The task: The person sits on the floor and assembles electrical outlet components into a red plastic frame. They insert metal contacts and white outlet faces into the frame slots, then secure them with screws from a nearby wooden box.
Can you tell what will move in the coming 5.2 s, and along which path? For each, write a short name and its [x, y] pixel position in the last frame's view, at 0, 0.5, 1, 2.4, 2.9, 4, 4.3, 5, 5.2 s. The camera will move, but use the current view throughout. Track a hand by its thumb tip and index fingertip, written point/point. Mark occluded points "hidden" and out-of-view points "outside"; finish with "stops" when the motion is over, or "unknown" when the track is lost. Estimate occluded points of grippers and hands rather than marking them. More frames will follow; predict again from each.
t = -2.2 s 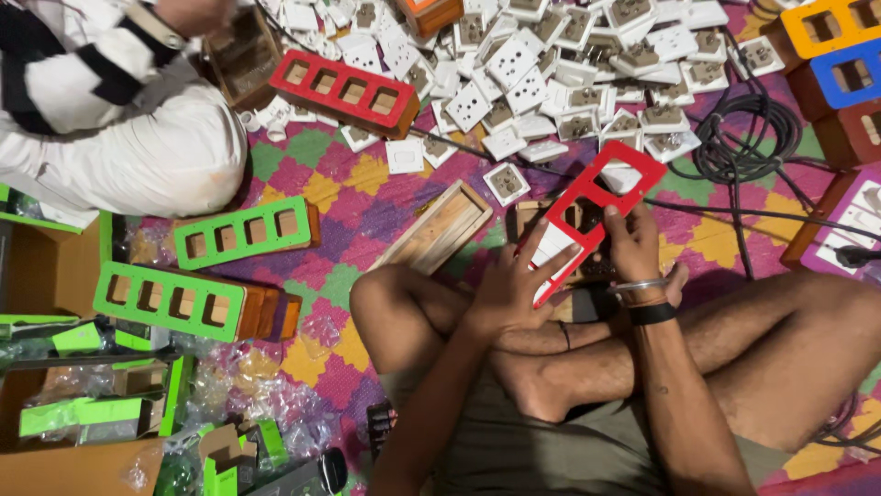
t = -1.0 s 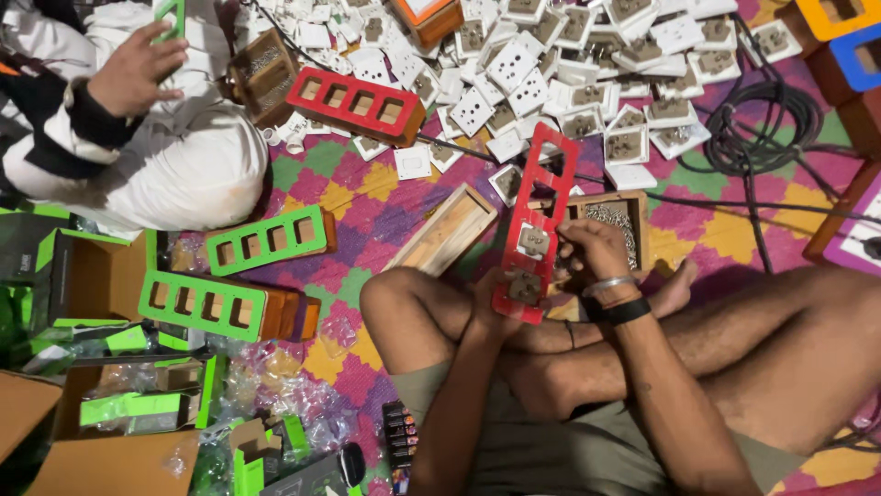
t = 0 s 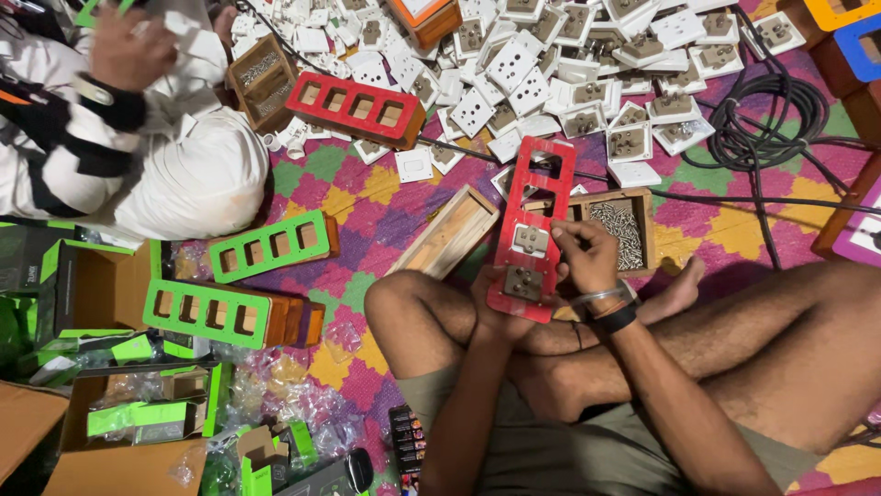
red plastic four-slot frame: [533, 229] [531, 227] [528, 226] [536, 228] [533, 228] [484, 211] [505, 213] [536, 216] [536, 218]
left hand: [499, 266]/[539, 242] [498, 265]/[547, 245] [497, 268]/[543, 245] [500, 272]/[542, 248] [497, 267]/[540, 243] [486, 264]/[497, 232] [488, 265]/[511, 239] [503, 272]/[542, 255] [504, 271]/[549, 256]
right hand: [556, 231]/[554, 226] [556, 229]/[554, 227] [560, 237]/[559, 228] [563, 234]/[562, 233] [570, 241]/[565, 223] [547, 259]/[548, 249] [541, 266]/[545, 269] [560, 224]/[554, 229] [558, 225]/[554, 231]

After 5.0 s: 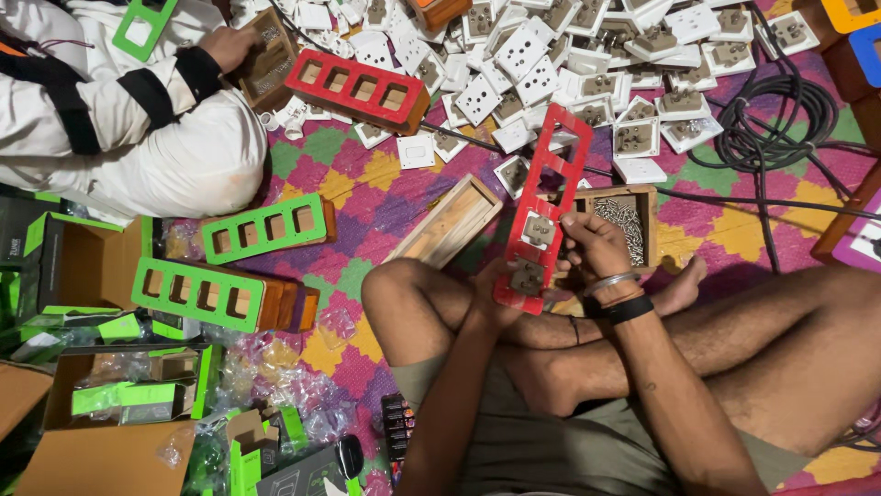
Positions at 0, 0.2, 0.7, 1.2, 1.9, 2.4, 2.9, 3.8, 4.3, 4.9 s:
red plastic four-slot frame: [544, 209] [544, 211] [535, 216] [531, 214] [532, 212] [561, 221] [565, 229] [571, 229] [566, 227] [572, 219]
left hand: [508, 265]/[547, 249] [509, 263]/[555, 250] [499, 256]/[542, 234] [495, 255]/[538, 231] [502, 259]/[542, 241] [529, 279]/[546, 249] [536, 280]/[557, 248] [550, 284]/[559, 243] [538, 279]/[553, 245] [565, 298]/[559, 225]
right hand: [567, 219]/[561, 224] [565, 219]/[561, 225] [561, 223]/[559, 227] [586, 221]/[573, 208] [555, 266]/[559, 259] [579, 222]/[575, 220] [565, 223]/[564, 221] [568, 225]/[577, 226] [580, 224]/[574, 219] [578, 233]/[582, 222]

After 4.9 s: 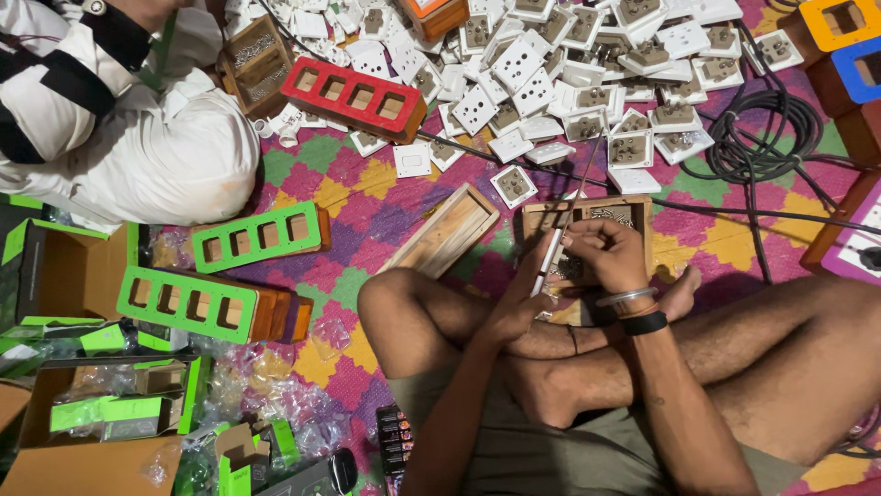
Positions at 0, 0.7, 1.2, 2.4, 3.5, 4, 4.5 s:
red plastic four-slot frame: [564, 227] [567, 236] [567, 238] [566, 237] [585, 236] [559, 221] [537, 199]
left hand: [558, 305]/[553, 232] [549, 291]/[550, 239] [550, 295]/[548, 239] [546, 302]/[548, 239] [546, 304]/[561, 251] [497, 273]/[526, 256] [481, 261]/[496, 239]
right hand: [570, 241]/[573, 230] [579, 238]/[589, 228] [577, 240]/[589, 235] [569, 239]/[573, 238] [588, 224]/[586, 232] [616, 208]/[615, 213] [549, 278]/[547, 267]

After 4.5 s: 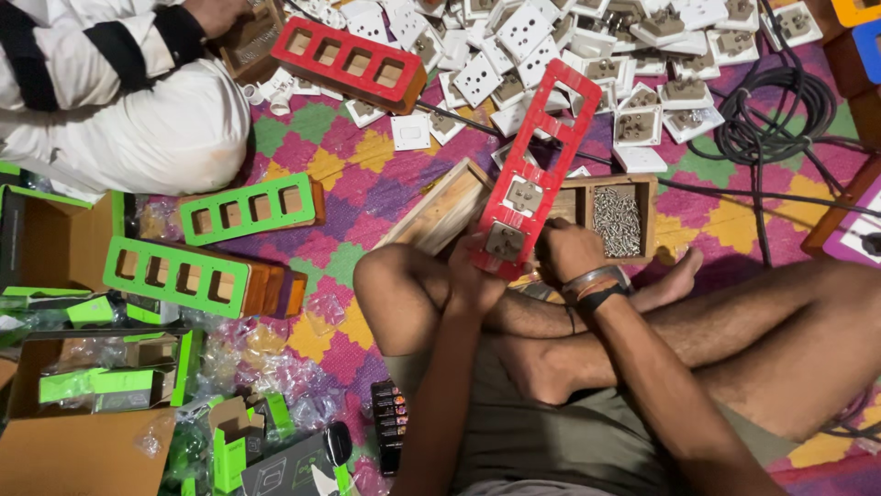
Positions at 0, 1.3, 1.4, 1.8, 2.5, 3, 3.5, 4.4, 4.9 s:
red plastic four-slot frame: [537, 171] [548, 174] [549, 175] [540, 180] [527, 176] [548, 179] [558, 191] [570, 198] [570, 199]
left hand: [478, 235]/[493, 212] [496, 236]/[509, 206] [495, 237]/[508, 209] [488, 233]/[516, 219] [483, 228]/[503, 211] [502, 232]/[513, 207] [511, 245]/[522, 215] [524, 253]/[535, 221] [525, 254]/[537, 222]
right hand: [545, 252]/[544, 242] [552, 222]/[549, 223] [552, 221]/[551, 224] [547, 222]/[548, 216] [566, 231]/[558, 228] [557, 245]/[552, 238] [568, 219]/[571, 215] [552, 228]/[556, 218] [550, 226]/[557, 218]

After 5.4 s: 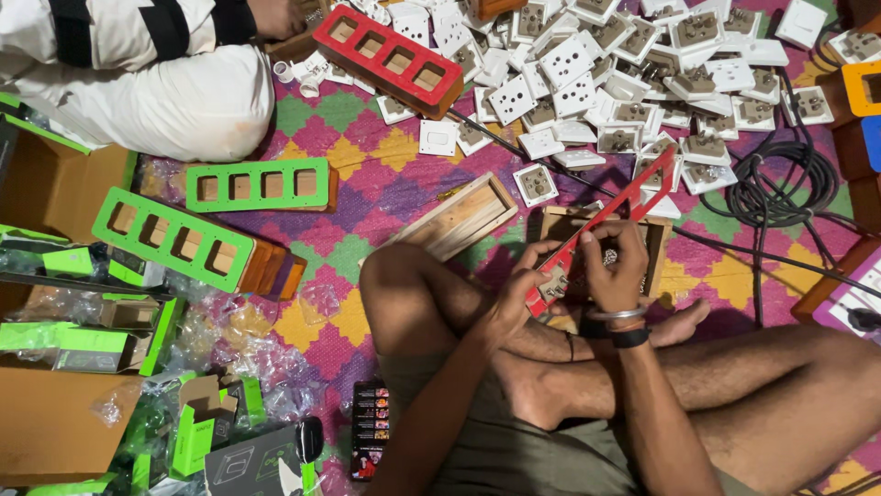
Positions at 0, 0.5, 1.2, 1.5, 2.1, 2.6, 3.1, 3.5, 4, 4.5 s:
red plastic four-slot frame: [600, 227] [602, 227] [617, 227] [579, 206] [497, 160] [522, 172] [531, 187] [590, 234] [587, 241] [571, 238]
white square switch module: [618, 139] [618, 139] [618, 139] [618, 139] [618, 139] [586, 177] [642, 181] [621, 243] [612, 232] [598, 229]
left hand: [544, 275]/[557, 245] [544, 278]/[558, 246] [571, 285]/[545, 211] [549, 257]/[515, 202] [504, 228]/[456, 184] [513, 241]/[468, 190] [509, 240]/[468, 190] [547, 275]/[531, 212] [560, 277]/[536, 217] [567, 267]/[557, 202]
right hand: [581, 236]/[593, 236] [582, 246]/[601, 243] [643, 244]/[637, 262] [630, 339]/[641, 343] [636, 149]/[658, 120] [595, 190]/[594, 174] [650, 203]/[662, 175] [643, 253]/[653, 228] [663, 238]/[697, 233] [666, 245]/[665, 239]

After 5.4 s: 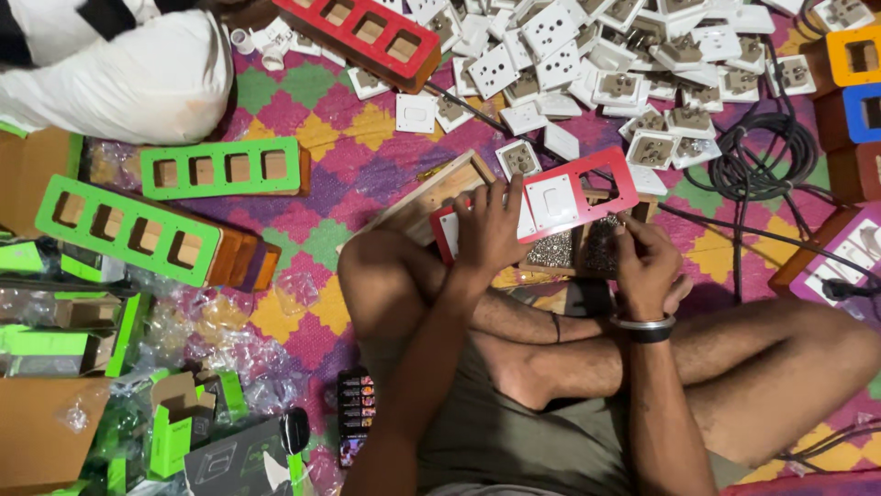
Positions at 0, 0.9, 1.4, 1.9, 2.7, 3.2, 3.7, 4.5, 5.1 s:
right hand: [621, 233]/[626, 216] [586, 229]/[586, 227] [591, 223]/[593, 223] [600, 226]/[623, 225] [626, 225]/[629, 228] [565, 240]/[559, 235] [564, 235]/[565, 237] [626, 224]/[624, 229] [603, 238]/[616, 236]

